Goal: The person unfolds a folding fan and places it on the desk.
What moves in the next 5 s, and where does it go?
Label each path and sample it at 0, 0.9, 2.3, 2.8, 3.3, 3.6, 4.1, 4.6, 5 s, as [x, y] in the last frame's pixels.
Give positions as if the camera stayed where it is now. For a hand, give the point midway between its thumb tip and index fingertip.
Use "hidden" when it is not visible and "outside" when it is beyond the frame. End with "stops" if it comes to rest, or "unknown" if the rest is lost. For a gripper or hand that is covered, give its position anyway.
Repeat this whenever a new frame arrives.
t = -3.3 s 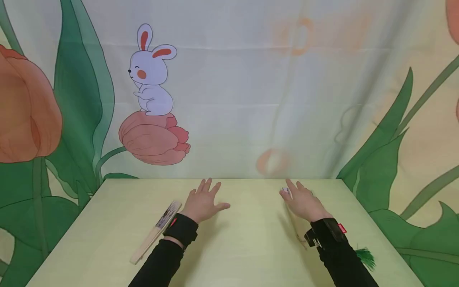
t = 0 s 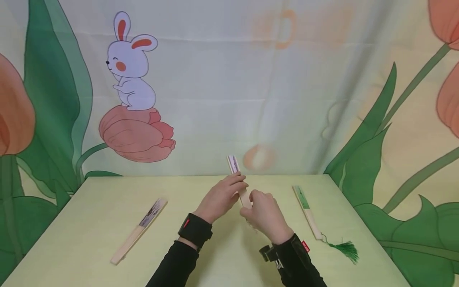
white folding fan with red blossoms: [241, 187] [214, 175] [216, 180] [217, 178] [219, 175] [220, 173] [222, 169] [222, 166] [223, 163]
left hand: [243, 189] [218, 185] [215, 186] [216, 185] [216, 182] [214, 181] [210, 178] [208, 176] [205, 176]
right hand: [246, 205] [216, 193] [217, 185] [220, 184] [225, 182] [228, 180] [233, 179] [237, 177] [242, 175]

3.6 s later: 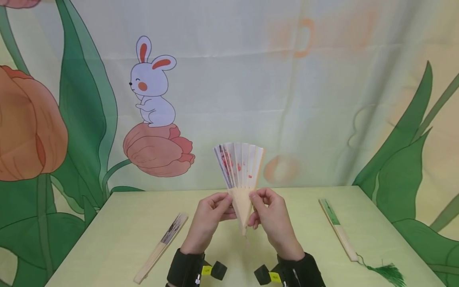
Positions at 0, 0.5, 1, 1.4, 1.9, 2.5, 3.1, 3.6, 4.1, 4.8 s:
white folding fan with red blossoms: [240, 186] [242, 182] [242, 178] [243, 175] [245, 171] [248, 166] [251, 163] [254, 161] [256, 164] [197, 171]
left hand: [235, 195] [230, 192] [228, 190] [225, 189] [224, 189] [225, 191] [227, 190] [232, 192] [234, 195] [185, 203]
right hand: [249, 194] [254, 192] [258, 190] [263, 188] [268, 185] [275, 182] [282, 182] [285, 182] [286, 183] [232, 183]

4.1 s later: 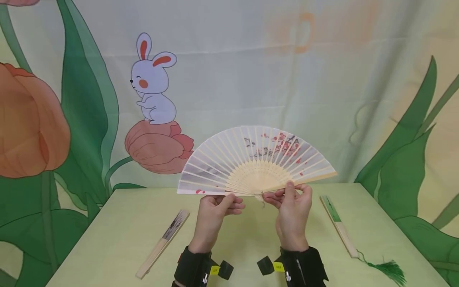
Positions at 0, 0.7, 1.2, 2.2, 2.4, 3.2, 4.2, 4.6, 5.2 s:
white folding fan with red blossoms: [257, 161] [199, 168] [126, 204] [126, 230] stops
folding fan with birds and flowers: [164, 243] [164, 243] [164, 243] [164, 243] [164, 243] [164, 243] [165, 244] [166, 243] [176, 222]
left hand: [235, 192] [186, 200] [128, 224] [123, 252] [117, 252] [148, 228] [165, 245] [162, 247] [176, 228]
right hand: [287, 180] [233, 181] [168, 194] [161, 216] [164, 213] [173, 211] [174, 224] [174, 226] [186, 204]

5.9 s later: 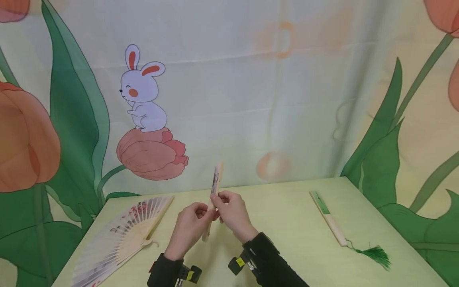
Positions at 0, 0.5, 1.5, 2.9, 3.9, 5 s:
folding fan with birds and flowers: [212, 203] [233, 199] [241, 197] [237, 184] [237, 179] [237, 169]
left hand: [212, 207] [233, 205] [239, 197] [232, 192] [227, 191] [221, 188]
right hand: [211, 196] [232, 193] [240, 193] [242, 192] [249, 190] [254, 186]

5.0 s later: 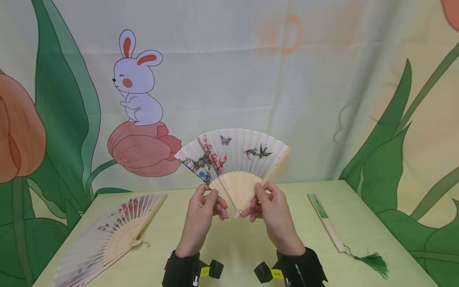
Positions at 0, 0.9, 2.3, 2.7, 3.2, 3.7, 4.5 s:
folding fan with birds and flowers: [235, 169] [233, 165] [238, 157] [238, 157] [243, 155] [248, 155] [229, 176]
left hand: [218, 189] [215, 186] [215, 188] [215, 188] [217, 190] [215, 191] [162, 204]
right hand: [253, 188] [255, 186] [264, 180] [266, 179] [272, 177] [277, 178] [254, 189]

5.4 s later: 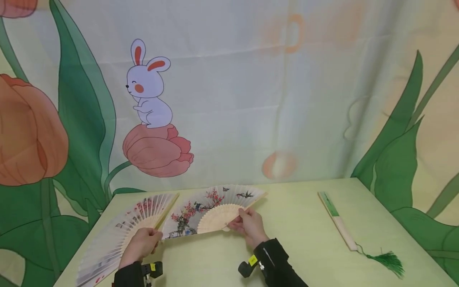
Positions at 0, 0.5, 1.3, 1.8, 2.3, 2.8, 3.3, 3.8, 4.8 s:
green folding fan with tassel: [338, 221] [338, 221] [338, 221] [338, 221] [338, 221] [338, 221] [339, 221] [337, 221] [311, 187]
left hand: [163, 234] [164, 236] [177, 217] [246, 222] outside [331, 252] [338, 223] [334, 224] [313, 195]
right hand: [239, 209] [241, 210] [280, 188] [324, 182] [350, 205] [347, 219] [345, 229] [341, 232] [312, 207]

